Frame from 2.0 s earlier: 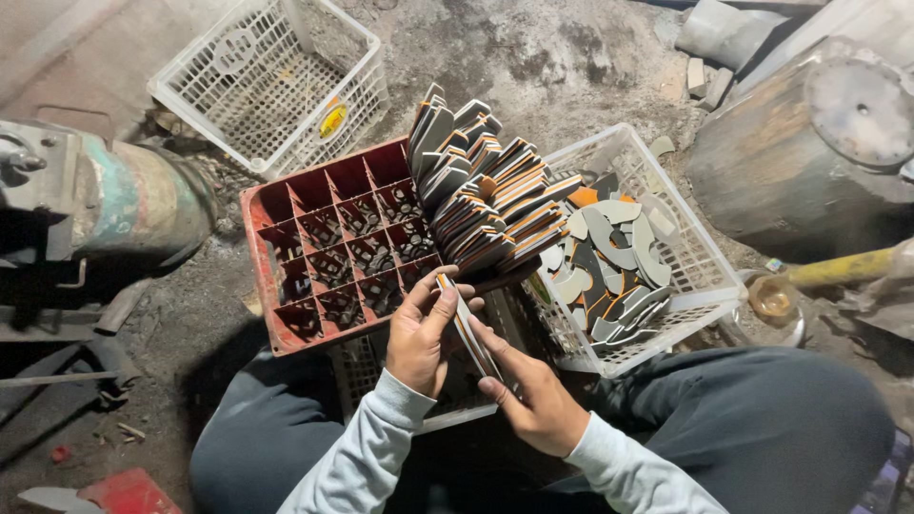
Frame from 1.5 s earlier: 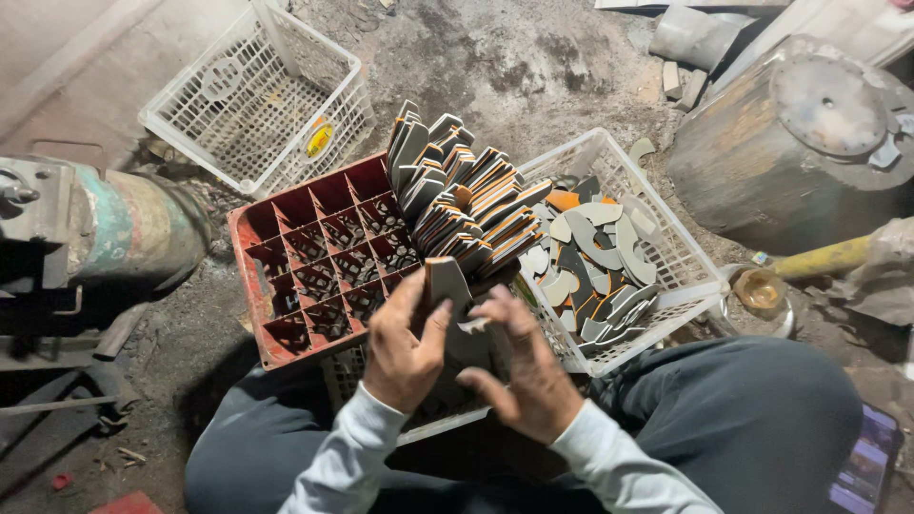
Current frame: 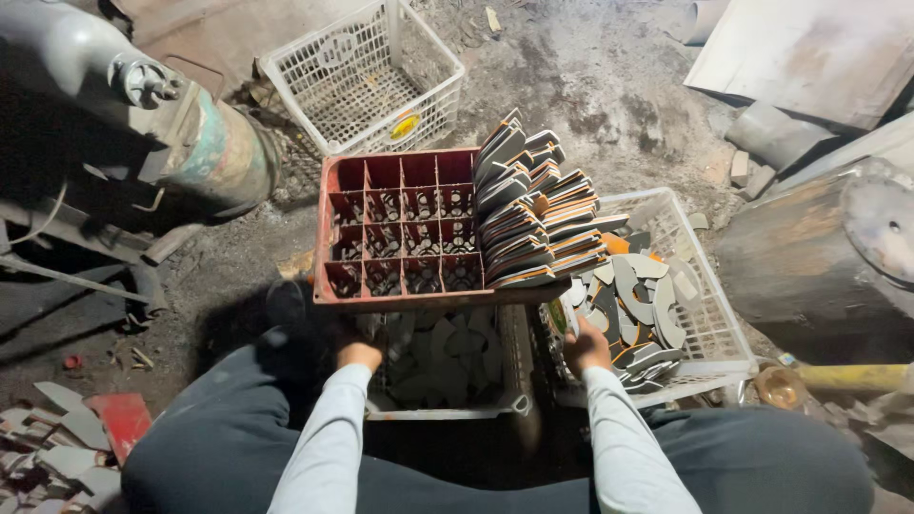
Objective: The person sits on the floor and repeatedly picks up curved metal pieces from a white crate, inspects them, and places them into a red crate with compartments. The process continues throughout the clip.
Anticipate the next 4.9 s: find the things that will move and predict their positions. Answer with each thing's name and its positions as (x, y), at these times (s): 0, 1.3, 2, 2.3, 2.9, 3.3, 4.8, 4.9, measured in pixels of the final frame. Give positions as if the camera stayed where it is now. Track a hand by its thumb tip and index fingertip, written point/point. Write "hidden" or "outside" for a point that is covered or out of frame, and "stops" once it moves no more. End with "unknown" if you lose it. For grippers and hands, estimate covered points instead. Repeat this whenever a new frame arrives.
white crate of gray and orange pieces: (643, 300) (635, 272) stops
white crate of gray pieces: (446, 357) (468, 361) (458, 369) stops
left hand: (381, 342)/(363, 344) (381, 331)/(372, 318) (348, 361)/(316, 351) (341, 305)/(319, 288) (353, 317)/(323, 299) (344, 309)/(290, 266) (537, 367)/(531, 329) (553, 368)/(536, 338)
right hand: (568, 329)/(574, 317) (550, 306)/(549, 308) (536, 313)/(547, 312) (545, 300)/(549, 269) (564, 273)/(565, 251) (605, 273)/(594, 263) (662, 303)/(665, 291) (668, 308)/(673, 294)

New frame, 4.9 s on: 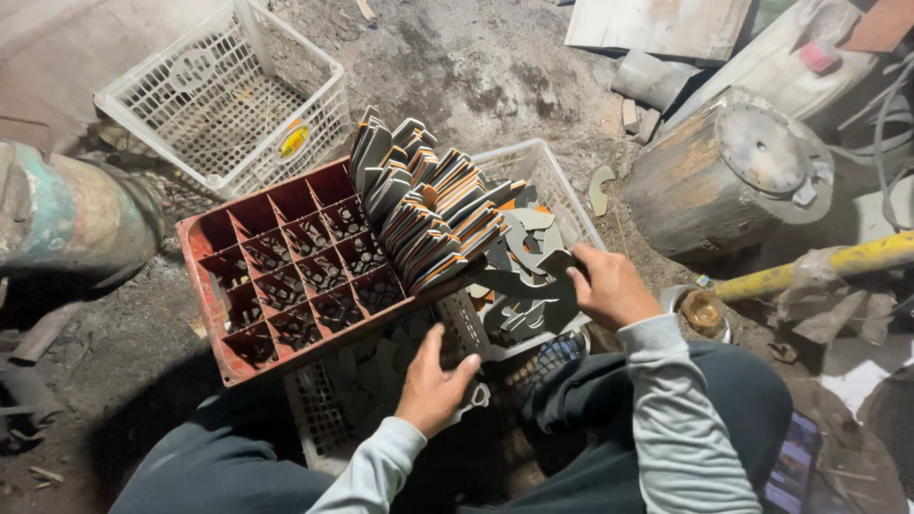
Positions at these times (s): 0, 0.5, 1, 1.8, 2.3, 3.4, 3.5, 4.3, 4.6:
stack of curved metal pieces: (536, 288) (457, 366) (398, 379) (401, 369) (414, 369) (406, 364) (406, 364) (396, 381) (367, 394)
left hand: (475, 359)/(456, 332) (423, 344)/(442, 331) (325, 356)/(378, 334) (387, 356)/(392, 327) (410, 363)/(402, 328) (405, 359)/(394, 324) (403, 358)/(394, 324) (391, 361)/(382, 320) (369, 371)/(360, 329)
right hand: (572, 272)/(575, 257) (505, 340)/(506, 342) (444, 378)/(444, 355) (420, 408)/(407, 356) (423, 395)/(412, 352) (426, 394)/(416, 354) (426, 398)/(414, 356) (435, 387)/(422, 356) (566, 258)/(564, 256)

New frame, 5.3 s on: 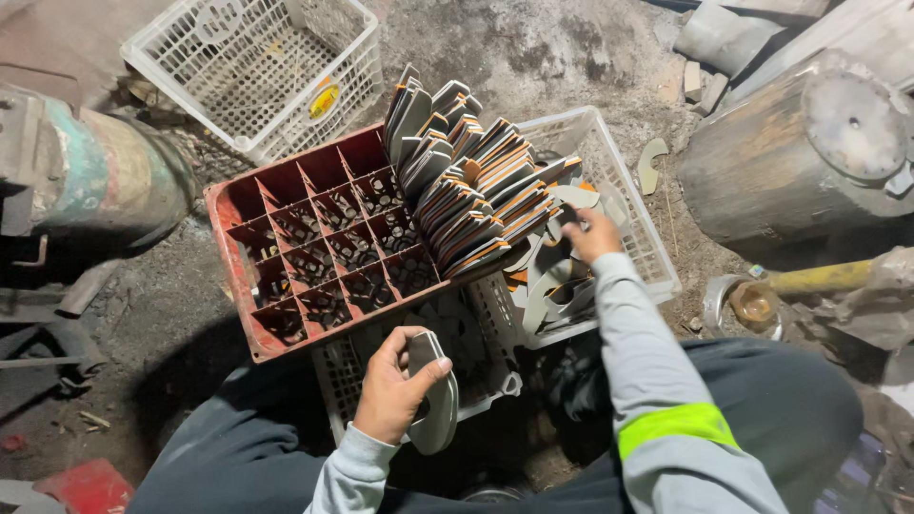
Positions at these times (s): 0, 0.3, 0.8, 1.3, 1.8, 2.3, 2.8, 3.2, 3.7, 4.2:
stack of curved metal pieces: (436, 391) (441, 385) (445, 378) (432, 374) (418, 357) (468, 429) (542, 297) (491, 246) (494, 248) (485, 256)
orange curved metal piece: hidden (676, 172) (462, 346) (434, 361) (420, 363) hidden hidden hidden hidden hidden
left hand: (446, 364)/(433, 341) (428, 347)/(420, 341) (408, 344)/(407, 340) (404, 342)/(397, 314) (399, 338)/(399, 308) (492, 409)/(495, 332) (458, 264)/(440, 253) (439, 260)/(435, 254) (441, 268)/(435, 252) (446, 282)/(445, 261)
right hand: (563, 226)/(576, 210) (719, 185)/(694, 163) (489, 363)/(477, 360) (454, 391)/(434, 352) (448, 413)/(430, 360) (498, 420)/(466, 388) (596, 286)/(586, 271) (554, 235)/(544, 216) (554, 234)/(544, 216) (524, 236)/(507, 225)

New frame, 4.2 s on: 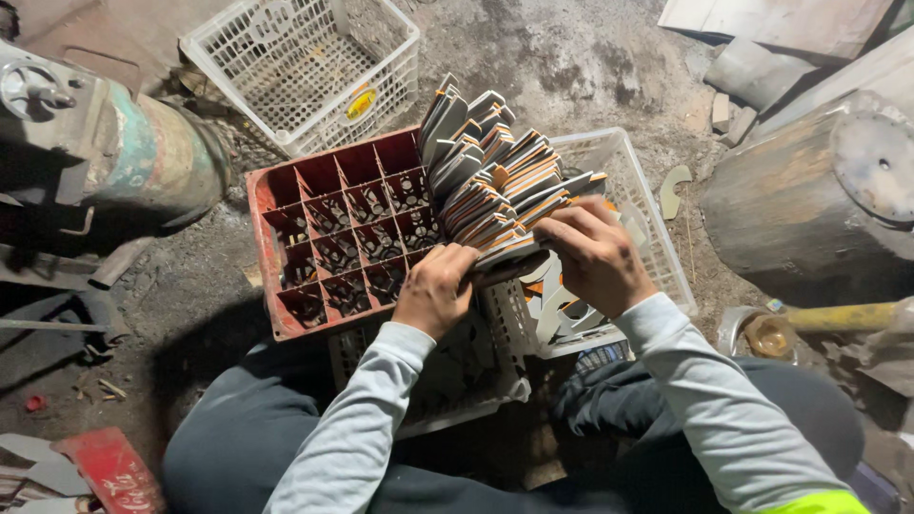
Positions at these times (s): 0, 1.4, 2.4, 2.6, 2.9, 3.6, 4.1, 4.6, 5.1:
stack of curved metal pieces: hidden hidden hidden hidden hidden (498, 349) (470, 363) (466, 374) (476, 376)
left hand: (471, 279)/(473, 258) (472, 281)/(466, 280) (470, 365)/(463, 343) (471, 372)/(461, 350) (471, 369)/(462, 346) (495, 341)/(457, 309) (449, 344)/(446, 305) (442, 332)/(447, 307) (467, 337)/(468, 315)
right hand: (552, 238)/(537, 226) (540, 269)/(515, 222) (587, 290)/(579, 278) (569, 285)/(559, 273) (572, 293)/(564, 288) (503, 377)/(516, 347) (488, 412)/(490, 381) (568, 268)/(567, 259) (581, 295)/(579, 295)

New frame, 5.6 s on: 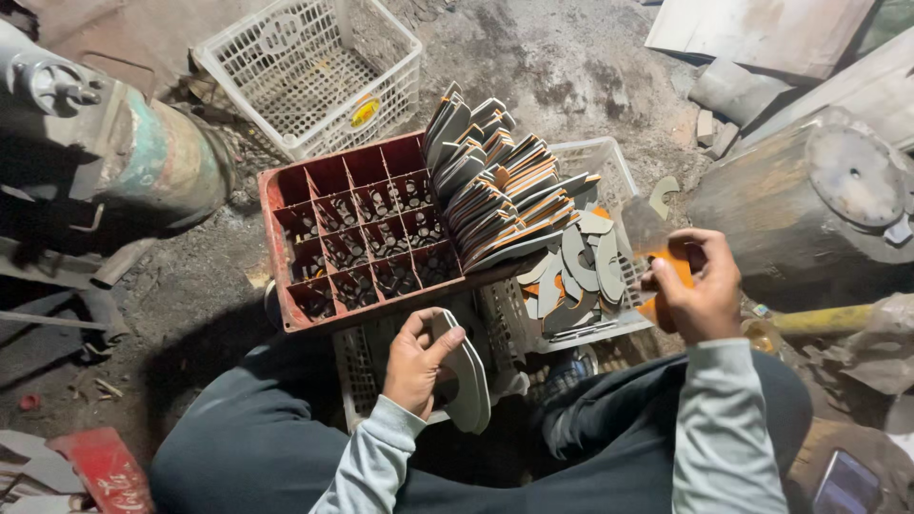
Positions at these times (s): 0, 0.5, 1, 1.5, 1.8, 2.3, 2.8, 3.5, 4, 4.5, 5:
stack of curved metal pieces: (466, 371) (461, 370) (447, 339) (440, 344) (448, 355) (450, 324) (416, 108) (418, 92) (416, 123) stops
orange curved metal piece: (663, 278) (483, 352) (455, 343) (440, 348) (450, 357) hidden hidden hidden hidden hidden hidden
left hand: (459, 331)/(449, 316) (438, 329)/(442, 313) (428, 320)/(429, 296) (409, 316)/(414, 290) (418, 314)/(434, 295) (457, 351)/(435, 318) (389, 137)/(397, 106) (378, 136)/(384, 99) (390, 161)/(389, 134) (396, 146)/(369, 97) (466, 341)/(465, 321)
right hand: (660, 260)/(671, 239) (491, 357)/(483, 346) (466, 369)/(462, 320) (465, 393)/(452, 342) (455, 423)/(446, 346) (463, 397)/(469, 325) (479, 356)/(498, 292) (489, 350)/(493, 308) (493, 354)/(492, 319) (564, 284)/(559, 269) (557, 286)/(574, 268)

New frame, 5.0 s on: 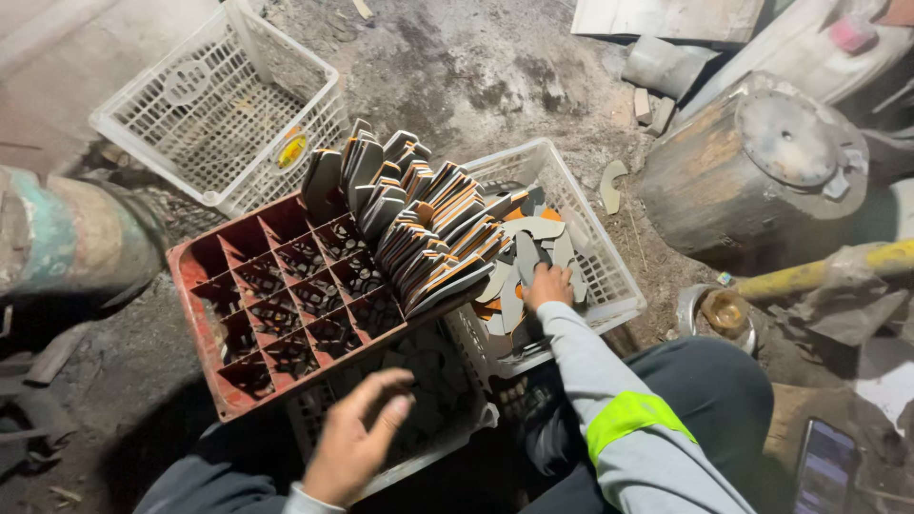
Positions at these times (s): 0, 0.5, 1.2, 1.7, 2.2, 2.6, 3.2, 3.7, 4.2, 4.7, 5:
stack of curved metal pieces: hidden hidden (610, 168) (423, 346) (405, 369) (427, 393) (422, 385) (415, 397) (417, 418) (414, 409) (413, 403)
gray curved metal piece: hidden hidden hidden hidden hidden hidden hidden (597, 187) (451, 382) (463, 369) (447, 382)
left hand: (409, 401)/(409, 375) (434, 406)/(427, 381) (421, 375)/(419, 338) (391, 324)/(392, 308) (405, 350)/(393, 336) (406, 368)/(391, 354) (412, 366)/(395, 348) (400, 366)/(383, 350) (401, 373)/(391, 358) (386, 369)/(379, 353) (389, 366)/(384, 348)
right hand: (522, 294)/(536, 272) (552, 290)/(584, 270) (613, 193)/(611, 201) (445, 375)/(455, 385) (429, 389)/(437, 390) (490, 329)/(489, 338) (521, 232)/(522, 210) (614, 192)/(615, 198) (461, 394)/(450, 379) (475, 378)/(453, 358) (463, 385)/(437, 363)

